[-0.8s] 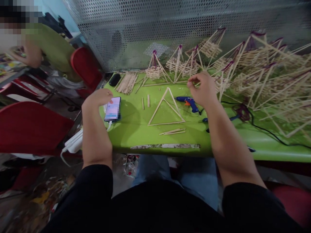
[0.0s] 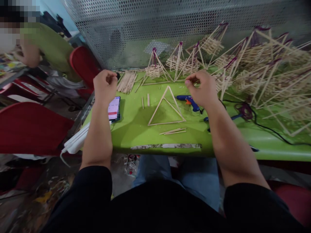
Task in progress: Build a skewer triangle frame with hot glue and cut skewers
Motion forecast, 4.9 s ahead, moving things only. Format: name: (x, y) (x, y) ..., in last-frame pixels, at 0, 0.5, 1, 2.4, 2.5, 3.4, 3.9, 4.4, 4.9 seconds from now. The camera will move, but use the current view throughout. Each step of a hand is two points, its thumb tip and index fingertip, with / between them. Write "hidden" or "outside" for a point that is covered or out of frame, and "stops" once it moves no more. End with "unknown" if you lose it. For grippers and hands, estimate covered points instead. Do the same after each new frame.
blue hot glue gun: (190, 101) (190, 101) (190, 101) (190, 101) (190, 101) (190, 101) (190, 101) (190, 101) (193, 94)
left hand: (116, 80)/(117, 78) (114, 77)/(115, 77) (133, 83)/(136, 83) unknown
right hand: (185, 82)/(186, 83) (171, 94)/(167, 84) (166, 100)/(165, 87) (172, 92)/(165, 86) (172, 92)/(164, 87) (170, 89)/(166, 86) (180, 79)/(179, 83) unknown

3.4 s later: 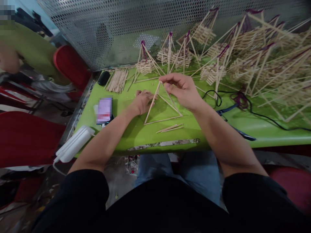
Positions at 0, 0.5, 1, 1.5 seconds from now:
blue hot glue gun: (181, 95) (181, 95) (181, 95) (186, 88)
left hand: (153, 103)/(156, 101) (156, 101)/(156, 98) (145, 99)/(147, 97) (138, 90)/(141, 92)
right hand: (162, 85)/(158, 82) (172, 73)/(172, 77) unknown

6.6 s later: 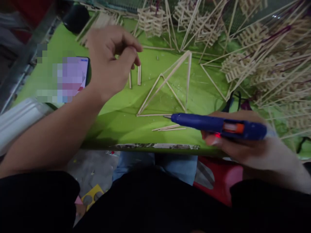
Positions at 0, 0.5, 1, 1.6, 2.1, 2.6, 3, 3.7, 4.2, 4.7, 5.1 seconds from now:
blue hot glue gun: hidden (167, 132) (165, 128) (164, 128) (163, 129) (164, 129) (164, 130) (184, 85) (198, 52) (187, 67) (185, 68)
left hand: (142, 48)/(144, 54) (136, 46)/(144, 53) (133, 49)/(143, 60) (139, 48)/(138, 59) (140, 44)/(141, 58) (142, 48)/(142, 59) (137, 46)/(141, 62) (132, 53)/(143, 57) (137, 64)/(145, 65) (154, 86)/(156, 84) (154, 88)/(160, 82)

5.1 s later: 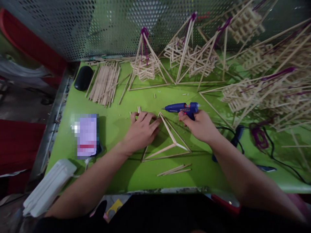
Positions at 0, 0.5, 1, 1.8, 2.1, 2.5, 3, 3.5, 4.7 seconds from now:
blue hot glue gun: (183, 109) (182, 110) (181, 111) (182, 111) (182, 112) (182, 111) (182, 113) (205, 101) (201, 122)
right hand: (176, 113)/(181, 121) (175, 114)/(181, 122) (175, 115)/(182, 124) (173, 115)/(186, 125) (174, 115)/(188, 126) (176, 117)/(188, 126) (176, 118)/(188, 127) (200, 108)/(205, 113) unknown

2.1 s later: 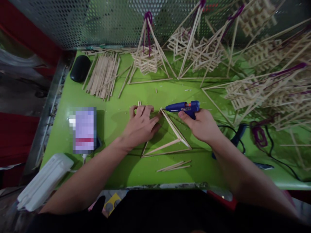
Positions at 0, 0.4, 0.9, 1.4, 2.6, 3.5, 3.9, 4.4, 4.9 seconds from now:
skewer pyramid frame: (168, 137) (168, 137) (168, 137) (168, 137) (168, 137) (168, 137) (167, 134) (163, 133) (162, 126)
blue hot glue gun: (185, 107) (184, 107) (184, 108) (209, 97) (202, 119) stops
right hand: (176, 111)/(189, 122) (177, 112)/(190, 123) (177, 113)/(190, 124) (204, 104)/(208, 109) unknown

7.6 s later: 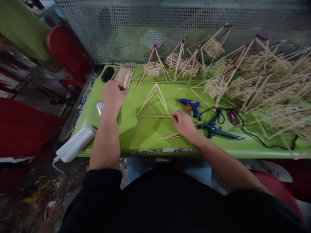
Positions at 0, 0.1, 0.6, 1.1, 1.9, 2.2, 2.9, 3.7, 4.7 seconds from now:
few short cut skewer pieces: (123, 89) (123, 89) (125, 92) (131, 95) (133, 95) (134, 95) (140, 106) stops
left hand: (124, 90)/(124, 89) (123, 89)/(123, 88) (127, 92)/(125, 91) (129, 100)/(127, 99) (134, 97)/(134, 98) (135, 97)/(137, 97) (140, 115)/(140, 111) (140, 113)/(138, 113) (140, 111)/(138, 111)
right hand: (173, 117)/(172, 118) (173, 117)/(172, 118) (173, 117)/(172, 118) (174, 118)/(173, 121) (174, 118)/(173, 121) (174, 119)/(173, 121) (174, 119)/(173, 121) (173, 118)/(173, 119) (169, 112)/(168, 112)

